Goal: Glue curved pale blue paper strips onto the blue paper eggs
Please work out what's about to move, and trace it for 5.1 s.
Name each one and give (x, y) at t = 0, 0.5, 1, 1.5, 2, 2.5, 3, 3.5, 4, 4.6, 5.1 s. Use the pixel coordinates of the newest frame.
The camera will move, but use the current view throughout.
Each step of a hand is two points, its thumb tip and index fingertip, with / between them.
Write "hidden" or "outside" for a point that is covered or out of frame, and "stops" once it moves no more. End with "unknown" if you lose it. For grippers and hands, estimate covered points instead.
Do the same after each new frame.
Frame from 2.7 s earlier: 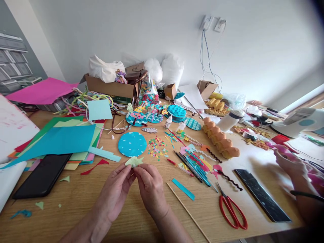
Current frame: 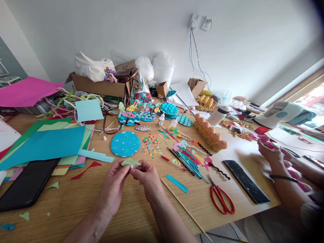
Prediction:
pale green paper fish on a wavy stem: (130, 163) (128, 163) (126, 163) (132, 167) (131, 176) (131, 175) (129, 180) (131, 177) (132, 177) stops
left hand: (132, 165)/(131, 163) (133, 166)/(129, 163) (132, 167)/(128, 162) (127, 169)/(125, 156) (126, 172)/(134, 174) (133, 175)/(132, 175) (133, 177)/(134, 178) (123, 187)/(132, 191) (124, 188)/(133, 189) (122, 187)/(134, 185) (122, 188)/(135, 183)
right hand: (129, 169)/(135, 170) (128, 170)/(134, 167) (131, 169)/(132, 169) (142, 169)/(137, 172) (139, 174)/(135, 177) (136, 177)/(135, 178) (134, 184)/(133, 186) (136, 182)/(135, 182) (139, 179)/(136, 181) (137, 179)/(134, 182) (137, 181)/(135, 180)

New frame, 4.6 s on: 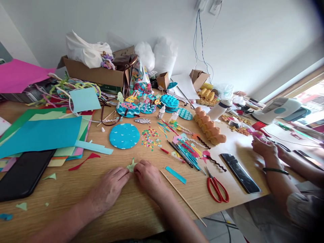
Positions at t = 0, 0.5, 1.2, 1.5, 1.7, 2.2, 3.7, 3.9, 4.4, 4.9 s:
pale green paper fish on a wavy stem: (132, 167) (132, 166) (132, 167) (132, 167) (132, 167) (132, 166) (133, 166) (131, 169) (130, 172) (129, 178)
left hand: (121, 178)/(134, 176) (122, 179)/(135, 175) (119, 180)/(133, 175) (121, 180)/(133, 175) (120, 180)/(132, 176) (124, 178)/(134, 174) (122, 176)/(135, 173) (120, 175)/(132, 168) (120, 172)/(125, 166) (119, 178)/(131, 175)
right hand: (137, 171)/(133, 173) (136, 172)/(134, 172) (140, 171)/(135, 173) (140, 169)/(135, 171) (139, 171)/(134, 173) (137, 171)/(135, 172) (134, 173)/(135, 176) (135, 173)/(135, 175) (138, 174)/(136, 172) (139, 176)/(137, 179)

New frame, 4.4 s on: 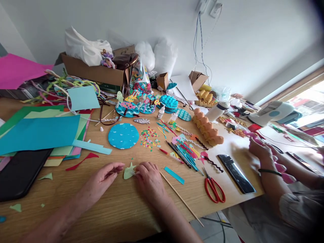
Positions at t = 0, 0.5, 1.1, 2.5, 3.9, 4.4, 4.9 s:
pale green paper fish on a wavy stem: (129, 172) (127, 178) (129, 173) (127, 176) (184, 124) (180, 126) (173, 126)
left hand: (119, 172)/(124, 167) (117, 179)/(130, 175) (122, 183)/(131, 179) (113, 177)/(118, 169) unknown
right hand: (137, 174)/(135, 173) (138, 177)/(136, 179) (133, 182)/(135, 185) (142, 180)/(140, 177) (191, 126)/(192, 127) (188, 127)/(189, 126) (180, 130)/(178, 129)

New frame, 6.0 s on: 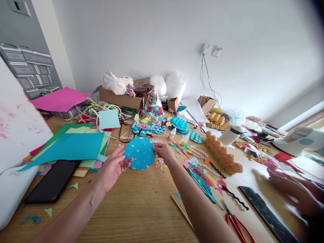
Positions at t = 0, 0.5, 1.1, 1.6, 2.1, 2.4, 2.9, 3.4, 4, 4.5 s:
blue patterned paper egg: (140, 153) (147, 200) (144, 204) stops
pale blue paper strip: (103, 158) (103, 158) (113, 163) (106, 159) (117, 156) (129, 157) (114, 173) (111, 165) (111, 164) (105, 161)
short pale blue paper strip: hidden hidden hidden hidden hidden hidden (118, 167) (123, 151) (126, 155) (122, 154)
left hand: (125, 156)/(124, 145) (118, 197)/(125, 188) (101, 161)/(106, 155) (88, 160)/(92, 156) (84, 159)/(84, 156) (106, 169)/(110, 163) (110, 164)/(110, 161) (110, 156)/(110, 157) (111, 161)/(110, 157) (112, 159)/(110, 157)
right hand: (151, 146)/(152, 149) (163, 187)/(164, 191) (118, 171)/(119, 165) (109, 166)/(112, 161) (120, 161)/(120, 164) (130, 160)/(130, 163) (126, 180)/(128, 177) (127, 165)/(128, 169) (134, 162)/(131, 166) (119, 174)/(118, 170)

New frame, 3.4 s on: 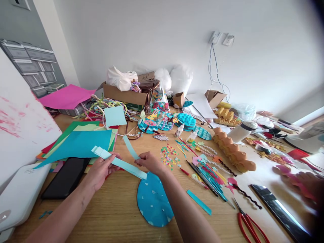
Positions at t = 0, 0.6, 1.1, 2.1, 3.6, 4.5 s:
pale blue paper strip: (119, 163) (120, 162) (114, 159) (106, 160) (163, 191) (165, 202)
left hand: (119, 154)/(118, 155) (120, 159)/(119, 155) (121, 158)/(119, 155) (108, 156)/(107, 158) (144, 193)/(146, 189) (138, 159)/(143, 160)
right hand: (136, 163)/(137, 167) (142, 160)/(140, 164) (128, 172)/(127, 168) (135, 159)/(134, 161) (179, 214)/(174, 204) (184, 220)/(179, 208)

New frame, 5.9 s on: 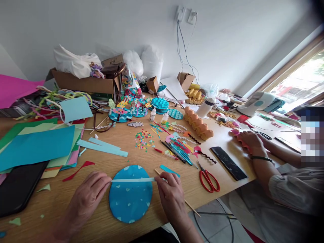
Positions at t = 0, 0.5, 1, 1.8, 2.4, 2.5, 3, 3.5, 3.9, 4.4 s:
pale blue paper strip: (132, 180) (133, 177) (133, 175) (131, 189) (129, 190) (129, 190) (128, 192) (129, 190) stops
left hand: (108, 183)/(113, 183) (113, 194)/(116, 198) (113, 196)/(118, 198) (111, 202)/(117, 203) (105, 217)/(117, 201) (107, 216)/(118, 200) (108, 215)/(119, 198) stops
right hand: (159, 180)/(154, 182) (155, 180)/(149, 184) (153, 183)/(149, 189) (150, 186)/(143, 186) (151, 195)/(143, 186) (150, 195)/(143, 187) (147, 198)/(140, 189) (148, 193)/(141, 186) (148, 184)/(143, 187) (149, 186)/(144, 184)

